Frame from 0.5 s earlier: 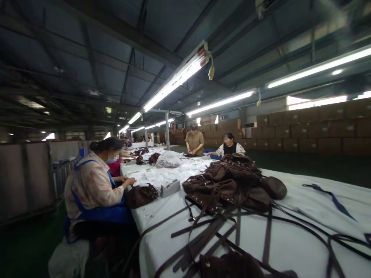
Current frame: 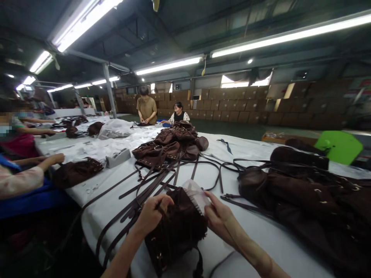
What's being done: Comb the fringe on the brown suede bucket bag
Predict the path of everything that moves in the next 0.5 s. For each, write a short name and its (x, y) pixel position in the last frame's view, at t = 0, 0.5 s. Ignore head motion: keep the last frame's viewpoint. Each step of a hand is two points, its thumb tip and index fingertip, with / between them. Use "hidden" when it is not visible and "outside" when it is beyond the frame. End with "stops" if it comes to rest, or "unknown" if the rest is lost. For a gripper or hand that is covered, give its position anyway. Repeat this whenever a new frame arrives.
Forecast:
left hand: (169, 197)/(171, 207) (173, 212)/(177, 196)

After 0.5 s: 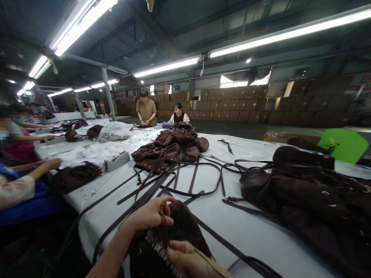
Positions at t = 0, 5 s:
brown suede fringed bucket bag: (171, 241) (180, 245)
left hand: (172, 220)/(176, 202) (173, 260)/(172, 263)

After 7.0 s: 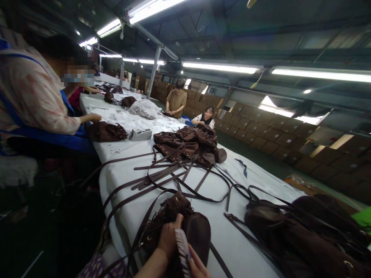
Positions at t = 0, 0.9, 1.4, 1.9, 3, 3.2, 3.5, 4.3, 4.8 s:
brown suede fringed bucket bag: (179, 230) (175, 226) (176, 226) (189, 226) (185, 244) (184, 248) (177, 244) (180, 239) (182, 238)
white plastic comb: hidden (190, 204) (184, 207) hidden (211, 266) (198, 264) (198, 269) outside outside
left hand: (180, 223)/(183, 222) (192, 213)/(193, 223) (190, 208)/(191, 212) (191, 209)/(189, 216) unknown

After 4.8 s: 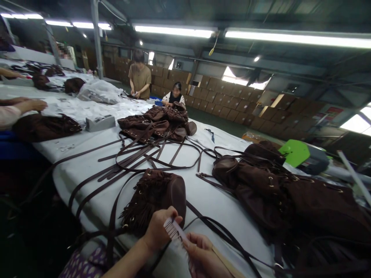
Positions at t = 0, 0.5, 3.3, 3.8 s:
brown suede fringed bucket bag: (155, 202) (155, 199) (149, 198) (150, 198)
white plastic comb: (176, 232) (197, 239) (191, 222) (159, 205)
left hand: (177, 221)/(177, 223) (179, 250)/(176, 253) (165, 200)/(164, 203) (138, 223)/(129, 221)
right hand: (184, 235)/(180, 243) (208, 239)/(205, 245) (196, 219)/(188, 212) (165, 205)/(163, 199)

